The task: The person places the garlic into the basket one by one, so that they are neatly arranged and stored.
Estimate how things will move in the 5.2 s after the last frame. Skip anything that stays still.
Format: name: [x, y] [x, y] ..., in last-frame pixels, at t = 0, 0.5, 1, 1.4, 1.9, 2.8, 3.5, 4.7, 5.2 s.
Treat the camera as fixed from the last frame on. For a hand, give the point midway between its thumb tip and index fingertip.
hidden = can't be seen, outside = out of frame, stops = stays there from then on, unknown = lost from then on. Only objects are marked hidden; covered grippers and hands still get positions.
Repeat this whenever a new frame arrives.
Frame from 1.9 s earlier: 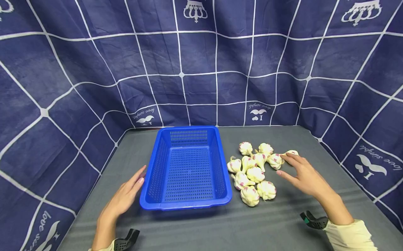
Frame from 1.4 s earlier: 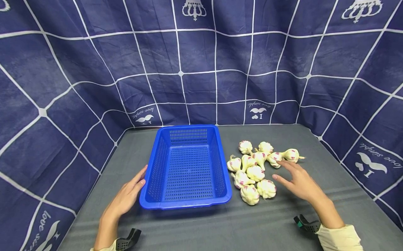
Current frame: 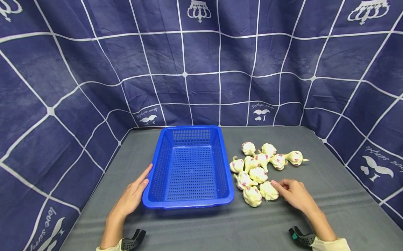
white garlic bulb: [269, 191] [269, 191] [269, 191] [271, 192] [275, 190] [272, 183] [265, 174] [246, 164] [238, 158]
right hand: [275, 189] [272, 193] [270, 192] [272, 192] [278, 189] [277, 181] [268, 174] [248, 165] [239, 160]

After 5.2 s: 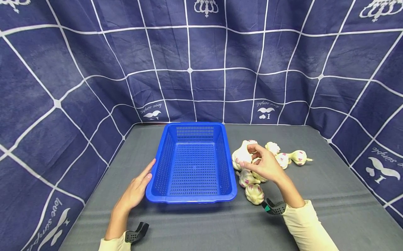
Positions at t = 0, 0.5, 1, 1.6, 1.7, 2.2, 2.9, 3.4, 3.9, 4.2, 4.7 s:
white garlic bulb: [242, 156] [238, 151] [230, 149] [220, 144] [218, 143] [208, 140] [196, 135] [192, 131] [188, 136] [186, 139] [186, 141]
right hand: [242, 158] [237, 152] [230, 150] [218, 145] [216, 145] [206, 143] [193, 138] [188, 134] [185, 138] [183, 142] [183, 144]

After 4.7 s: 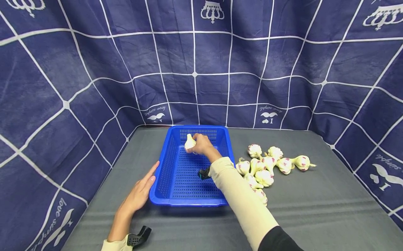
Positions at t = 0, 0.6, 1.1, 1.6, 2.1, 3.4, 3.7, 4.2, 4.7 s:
white garlic bulb: [190, 144] [188, 149] [187, 147] [185, 148] [181, 146] [182, 153] stops
right hand: [187, 146] [184, 151] [184, 148] [184, 151] [182, 149] [192, 137] [196, 136] [209, 135] [227, 143]

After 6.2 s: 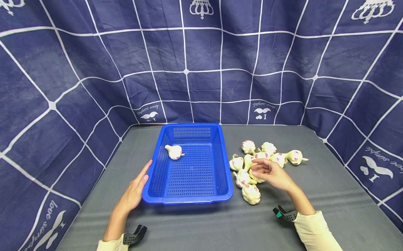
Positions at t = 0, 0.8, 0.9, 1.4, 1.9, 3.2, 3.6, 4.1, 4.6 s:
white garlic bulb: [251, 194] [251, 194] [251, 194] [250, 194] [252, 194] [250, 178] [243, 174] [234, 167] [226, 161]
right hand: [252, 170] [252, 192] [251, 195] [249, 197] [251, 197] [246, 183] [242, 178] [232, 173] [225, 167]

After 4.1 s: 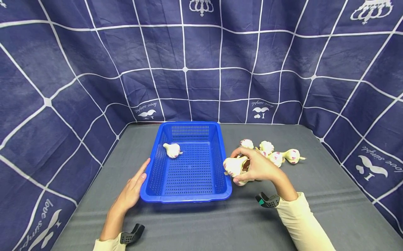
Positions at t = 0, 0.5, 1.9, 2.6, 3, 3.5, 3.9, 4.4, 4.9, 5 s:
white garlic bulb: [233, 166] [225, 160] [196, 139] [185, 141] [186, 143] stops
right hand: [231, 172] [223, 166] [192, 142] [182, 145] [183, 145] [186, 148] [184, 149] [184, 147] [186, 146] [186, 144]

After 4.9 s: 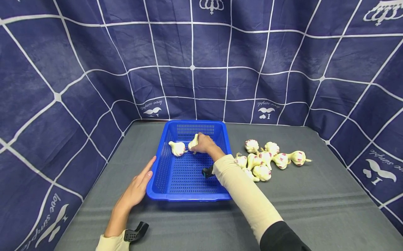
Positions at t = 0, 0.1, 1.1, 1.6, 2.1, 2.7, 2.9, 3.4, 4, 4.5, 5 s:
right hand: [191, 144] [192, 143] [204, 127] [220, 126] [239, 137] [246, 160] [246, 167] [246, 180] [245, 179] [246, 176] [246, 172]

